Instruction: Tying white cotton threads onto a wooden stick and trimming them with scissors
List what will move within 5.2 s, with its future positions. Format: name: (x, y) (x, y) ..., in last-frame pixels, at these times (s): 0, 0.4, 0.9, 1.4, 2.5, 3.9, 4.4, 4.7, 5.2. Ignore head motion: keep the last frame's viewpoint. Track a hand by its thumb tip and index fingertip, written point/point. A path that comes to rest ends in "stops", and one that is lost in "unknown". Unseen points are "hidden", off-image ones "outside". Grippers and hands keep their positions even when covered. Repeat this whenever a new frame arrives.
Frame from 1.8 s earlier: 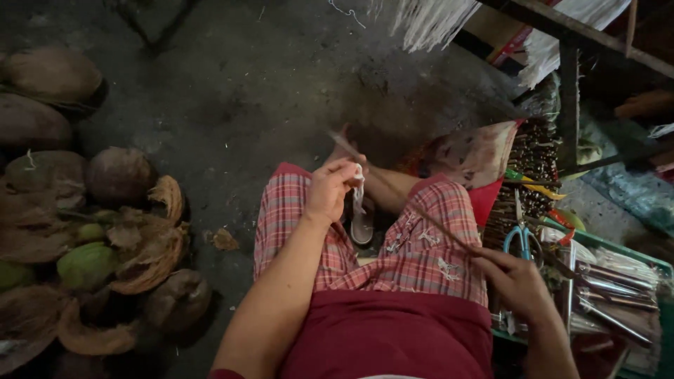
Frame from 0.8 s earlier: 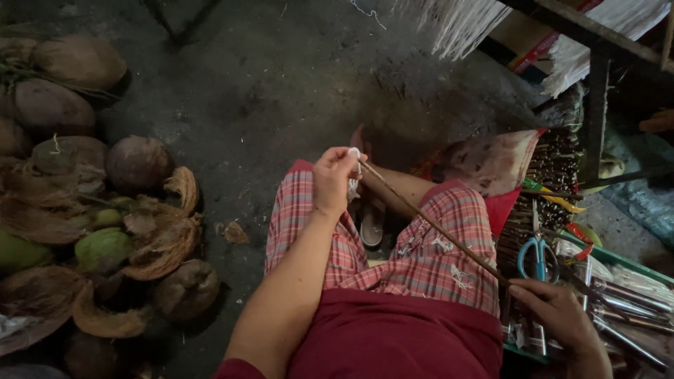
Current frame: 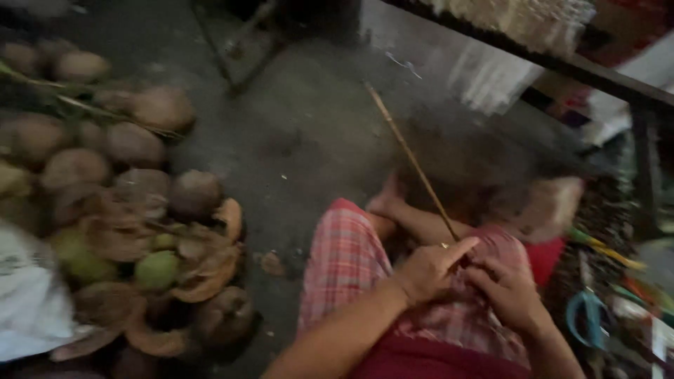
long dark wooden stick: (430, 192) (486, 143) outside hidden (495, 179) (496, 194) (502, 199) (506, 197) (503, 201)
small bundle of white cotton threads: (441, 218) (467, 221) outside outside (511, 274) (517, 281) (520, 286) (526, 287) (520, 287)
light wooden stick loaded with white threads: (627, 95) (627, 95) (627, 95) (671, 70) (439, 257) (444, 260) (442, 264) stops
left hand: (472, 291)/(476, 237) (441, 245)/(452, 219) (431, 242)/(429, 236) (434, 256)/(422, 259) (392, 196)/(394, 189) (412, 216)/(411, 192) (397, 212)/(399, 185) stops
right hand: (471, 271)/(467, 268) (511, 248)/(503, 245) outside outside (515, 306)/(515, 289) (526, 313)/(522, 306) (527, 315)/(529, 311) (534, 320)/(528, 308) (534, 321)/(525, 306)

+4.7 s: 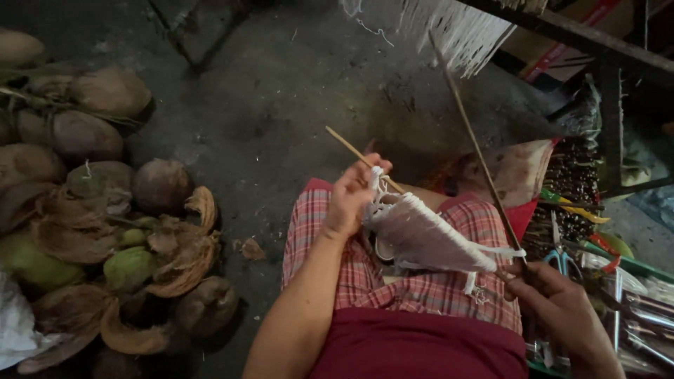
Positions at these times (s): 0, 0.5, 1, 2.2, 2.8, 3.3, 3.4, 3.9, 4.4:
long dark wooden stick: (482, 163) (479, 168) (483, 169) (484, 170) (483, 171) (419, 232) (421, 231) (423, 232) (439, 222)
small bundle of white cotton threads: (503, 252) (497, 252) (502, 251) (498, 255) (495, 259) (458, 264) stops
light wooden stick loaded with white threads: (423, 235) (423, 238) (427, 238) (431, 239) (433, 247) (414, 282) (415, 281) (417, 283) (426, 278)
left hand: (377, 191)/(377, 160) (377, 189)/(376, 164) (370, 180)/(372, 164) (406, 196)/(359, 152) (323, 127)/(326, 130) (317, 119)/(328, 121) (318, 120)/(328, 119) (337, 127)/(336, 126) (391, 165)/(400, 170)
right hand: (512, 283)/(505, 272) (511, 284)/(502, 271) (514, 285)/(507, 270) (513, 288)/(504, 276) (515, 294)/(505, 283) (491, 315)/(478, 296) (488, 315)/(472, 301) (492, 317)/(479, 307) (500, 332)/(487, 305)

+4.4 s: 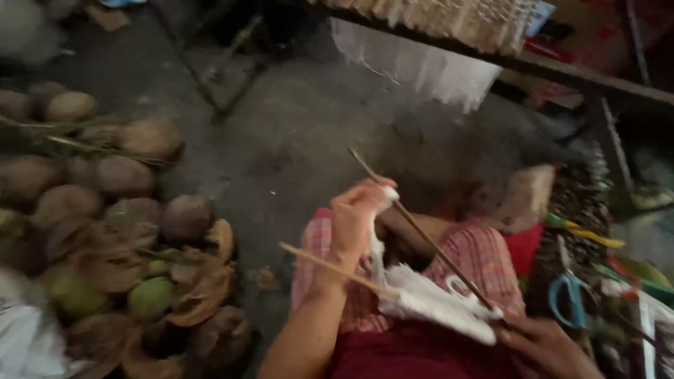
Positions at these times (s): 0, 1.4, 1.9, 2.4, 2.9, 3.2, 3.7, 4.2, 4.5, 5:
long dark wooden stick: (434, 245) hidden (639, 64) outside (366, 161) (372, 175) (368, 152) (372, 171) (369, 106) (349, 274)
small bundle of white cotton threads: (465, 290) outside (658, 29) outside (480, 270) (468, 278) (503, 236) (448, 232) (493, 199) (426, 253)
light wooden stick loaded with white threads: (432, 303) (645, 9) (576, 43) (555, 120) stops
left hand: (382, 193)/(390, 197) (429, 243)/(424, 252) (434, 241)/(431, 251) (431, 242)/(419, 250) (453, 234)/(457, 221) (452, 265)/(459, 261) (446, 238)/(451, 232) (431, 245)/(438, 238) (412, 274)/(406, 274) (427, 222)/(448, 239)
right hand: (508, 358)/(492, 330) outside (636, 62)/(644, 44) outside (547, 247)/(548, 234) (515, 265)/(515, 249) (524, 234)/(517, 225) (491, 214)/(493, 206) (527, 179)/(530, 180) (448, 277)/(473, 282)

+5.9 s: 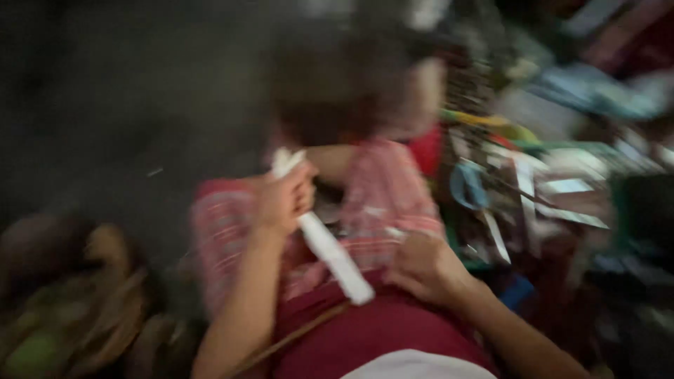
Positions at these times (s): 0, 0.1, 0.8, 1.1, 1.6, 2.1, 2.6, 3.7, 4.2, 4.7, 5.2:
long dark wooden stick: (297, 334) (306, 323) (332, 311) (313, 324) (301, 334) (298, 336) (299, 337) (300, 332) stops
small bundle of white cotton threads: (321, 240) (325, 248) (340, 248) (342, 257) (339, 259) (340, 260) (343, 262) (339, 258) stops
blue-handled scissors: (467, 179) (467, 179) (487, 186) (456, 224) (396, 223) (398, 224) (398, 227) (397, 222) stops
left hand: (307, 167)/(313, 175) (324, 177)/(327, 184) (352, 193)/(346, 203) (359, 196)/(356, 206) (361, 212)/(364, 215) (362, 217)/(362, 227) (367, 219)/(363, 233) (350, 211)/(358, 224) (356, 207)/(353, 221) stops
right hand: (390, 271)/(397, 268) (416, 226)/(426, 224) (474, 196)/(481, 174) (425, 233)/(438, 194) (381, 255)/(378, 201) (382, 260)/(379, 200) (389, 266)/(384, 206) (387, 256)/(386, 209) (387, 256)/(385, 212) stops

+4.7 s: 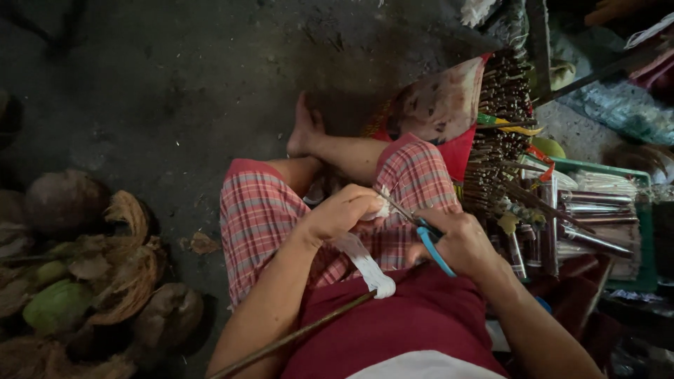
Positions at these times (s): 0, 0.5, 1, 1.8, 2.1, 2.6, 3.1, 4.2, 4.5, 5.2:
long dark wooden stick: (313, 326) (313, 326) (336, 315) (313, 321) (344, 304) (359, 297) (281, 321) (347, 187) (302, 190) (303, 186)
small bundle of white cotton threads: (359, 256) (359, 255) (367, 262) (361, 256) (361, 256) (357, 252) (347, 243) (362, 181) (336, 204) (339, 197)
blue-handled scissors: (422, 228) (422, 226) (418, 231) (432, 229) (484, 192) (505, 172) (506, 180) stops
left hand: (381, 208)/(376, 225) (378, 206)/(374, 224) (386, 227)/(374, 232) (383, 209)/(377, 228) (375, 205)/(372, 222) (374, 187)/(366, 207) (364, 174)/(355, 192) unknown
right hand: (404, 260)/(409, 215) (403, 262)/(410, 218) (398, 254)/(408, 212) (403, 263)/(415, 206) (464, 192)/(492, 178) (495, 180)/(516, 172) (388, 286)/(381, 267) (366, 165)/(381, 172) (455, 62)/(454, 43) (333, 171)/(327, 161)

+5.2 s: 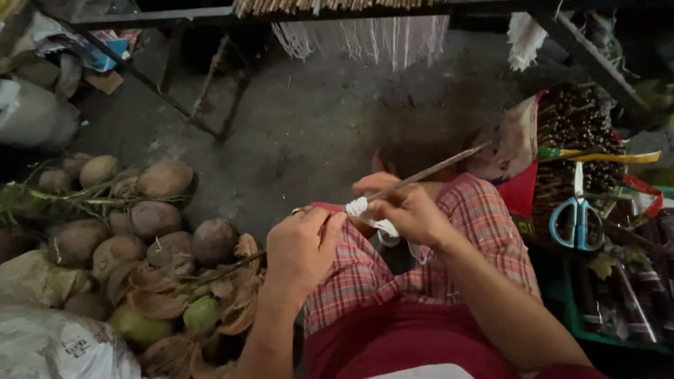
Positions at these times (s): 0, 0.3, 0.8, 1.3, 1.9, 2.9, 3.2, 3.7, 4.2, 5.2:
small bundle of white cotton threads: (372, 219) (364, 213) (366, 220) (359, 217) (361, 220) (363, 214) (365, 215) (356, 220) (355, 219) (360, 228)
left hand: (345, 219)/(331, 228) (340, 217)/(331, 220) (355, 207)/(326, 229) (352, 211)/(327, 233) (344, 210)/(324, 232) (353, 213)/(328, 233) (353, 213)/(328, 235) (349, 211)/(329, 235) (351, 212)/(330, 236) (359, 220)/(325, 234)
right hand: (367, 200)/(360, 193) (372, 207)/(372, 200) (375, 200)/(378, 200) (360, 216)/(363, 209) (363, 207)/(368, 209) (394, 175)/(389, 182) (390, 180)/(390, 179) (358, 214)/(363, 204) (353, 222)/(361, 215) (375, 202)/(367, 209)

